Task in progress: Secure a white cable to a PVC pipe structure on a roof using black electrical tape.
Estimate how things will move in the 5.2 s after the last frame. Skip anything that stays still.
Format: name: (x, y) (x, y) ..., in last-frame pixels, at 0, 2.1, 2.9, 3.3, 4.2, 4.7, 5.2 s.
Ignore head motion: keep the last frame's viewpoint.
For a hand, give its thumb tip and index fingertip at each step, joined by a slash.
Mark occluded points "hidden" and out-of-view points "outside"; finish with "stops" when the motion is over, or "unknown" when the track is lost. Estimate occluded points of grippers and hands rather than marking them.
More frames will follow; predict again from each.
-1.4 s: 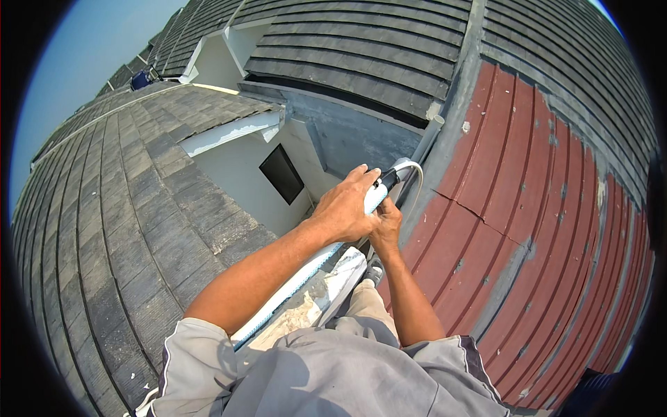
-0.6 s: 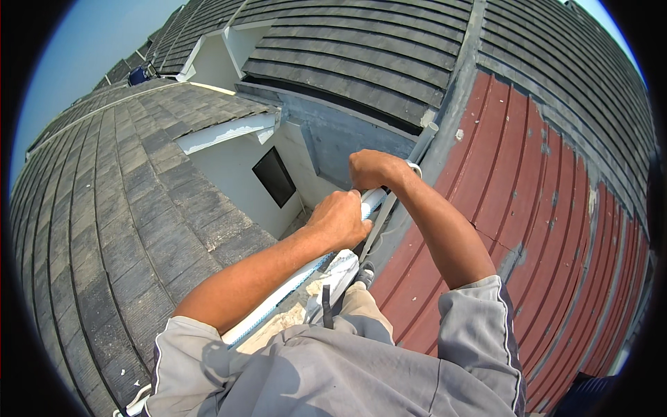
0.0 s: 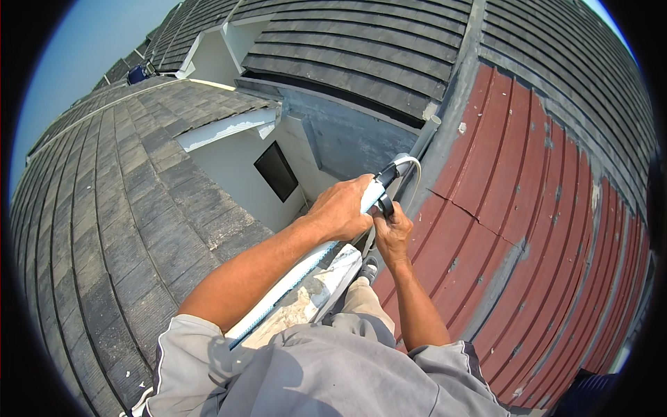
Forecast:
roll of black electrical tape: (385, 206) (412, 172) (407, 165) (392, 194) (433, 230) (427, 254) (393, 207)
left hand: (363, 219)/(369, 190) (379, 213)/(382, 201) (373, 208)/(376, 185) (370, 211)/(375, 197) (394, 192)/(380, 196) (425, 215)/(410, 199) (376, 213)/(360, 195)
right hand: (373, 214)/(379, 206) (401, 173)/(407, 171) (404, 139)/(404, 163) (387, 192)/(380, 195) (426, 221)/(420, 224) (424, 242)/(428, 236) (391, 216)/(399, 196)

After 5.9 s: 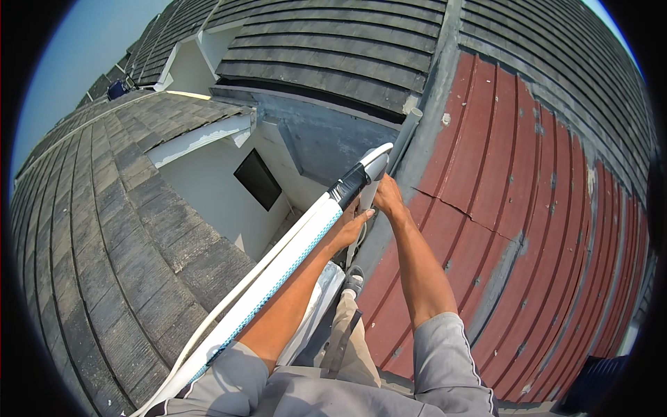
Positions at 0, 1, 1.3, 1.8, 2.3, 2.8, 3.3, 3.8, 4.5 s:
roll of black electrical tape: hidden hidden (370, 242) (371, 219) (369, 216) (367, 213) (366, 209) (365, 217) (370, 245)
left hand: (368, 212)/(364, 193) (338, 184)/(337, 182) (348, 223)/(350, 207) (347, 209)/(348, 207) (336, 205)/(339, 205) (326, 206)/(325, 206) (339, 203)/(339, 206) (323, 207)/(323, 210) (334, 239)/(333, 239)
right hand: (367, 180)/(367, 176) (353, 210)/(349, 206) (367, 238)/(366, 232) (359, 228)/(367, 221) (348, 214)/(348, 205) (350, 211)/(348, 201) (350, 217)/(346, 207) (367, 229)/(365, 216) (362, 260)/(370, 248)

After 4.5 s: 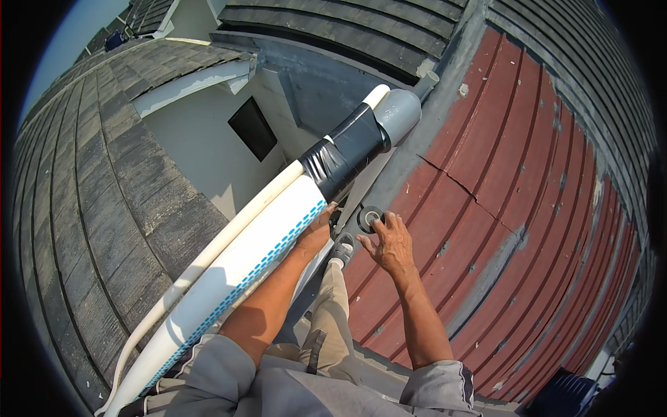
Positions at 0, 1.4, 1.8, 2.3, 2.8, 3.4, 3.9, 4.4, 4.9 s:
roll of black electrical tape: (370, 219) (324, 218) (331, 176) (363, 188) (382, 224) (317, 217) (310, 176) (361, 176) (368, 188)
left hand: (327, 206)/(326, 206) (327, 211)/(324, 198) (340, 172)/(337, 166) (351, 182)/(353, 167) (349, 209)/(354, 195) (320, 212)/(321, 210) (311, 165)/(305, 162) (353, 175)/(354, 169) (346, 187)/(354, 174)
right hand: (358, 235)/(369, 222) (342, 208)/(345, 194) (353, 202)/(349, 178) (361, 198)/(360, 182) (381, 239)/(382, 226) (341, 241)/(348, 211) (337, 211)/(338, 183) (356, 193)/(355, 186) (366, 203)/(373, 187)

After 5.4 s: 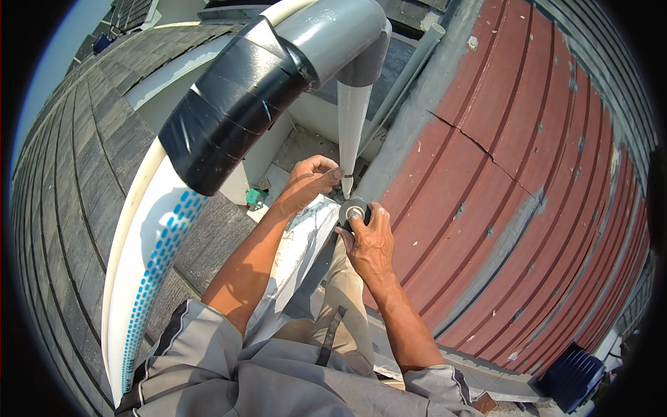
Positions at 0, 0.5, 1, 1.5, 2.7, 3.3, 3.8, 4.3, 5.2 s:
roll of black electrical tape: (354, 215) (321, 146) (371, 163) (362, 185) (405, 315) (405, 306) hidden hidden (379, 230)
left hand: (341, 170)/(340, 172) (325, 139)/(320, 141) (354, 173)/(363, 151) (347, 184)/(356, 168) (299, 249)/(291, 212) (253, 334)/(230, 304) (252, 333)/(233, 306) (256, 353)/(228, 320) (256, 363)/(225, 325)
right hand: (339, 229)/(353, 214) (365, 164)/(360, 138) (365, 185)/(374, 170) (358, 192)/(368, 170) (390, 313)/(396, 310) (394, 293)/(395, 292) (387, 223)/(390, 206) (357, 200)/(348, 181) (367, 220)/(373, 208)

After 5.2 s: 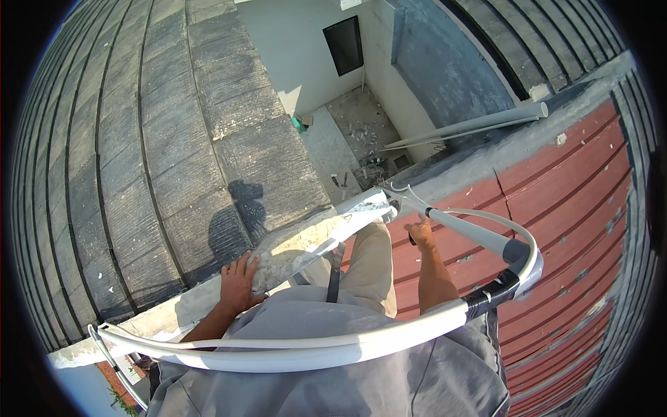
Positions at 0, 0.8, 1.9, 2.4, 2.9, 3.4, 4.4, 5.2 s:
roll of black electrical tape: (413, 237) (333, 372) (341, 371) (366, 331) (378, 307) (392, 311) (397, 296) (411, 264)
left hand: (265, 299)/(257, 258) (275, 272)/(271, 231) (277, 264)/(273, 225) (275, 269)/(268, 230) (267, 265)/(260, 223) (275, 261)/(264, 224) (391, 291)/(394, 288) (404, 253)/(405, 254)
right hand: (409, 224)/(419, 216) (340, 364)/(338, 363) (343, 364)/(343, 364) (358, 326)/(362, 322) (366, 304)/(384, 302) (386, 308)/(394, 309) (383, 297)/(396, 294) (405, 264)/(406, 263)

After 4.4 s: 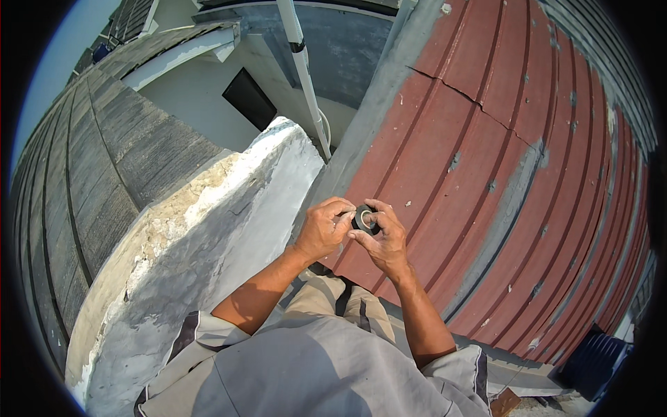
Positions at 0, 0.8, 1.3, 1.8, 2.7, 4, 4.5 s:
roll of black electrical tape: (366, 219) (367, 190) (378, 185) (375, 185) (350, 153) (338, 136) (334, 134)
left hand: (350, 214)/(353, 209) (350, 183)/(352, 185) (305, 105)/(294, 90) (308, 128)/(316, 123) (321, 144)/(327, 144) (328, 130)/(325, 135) (320, 133)/(315, 136)
right hand: (350, 234)/(364, 219) (358, 191)/(362, 194) (372, 183)/(371, 188) (370, 180)/(372, 182) (345, 156)/(348, 151) (331, 141)/(338, 138) (329, 141)/(334, 137)

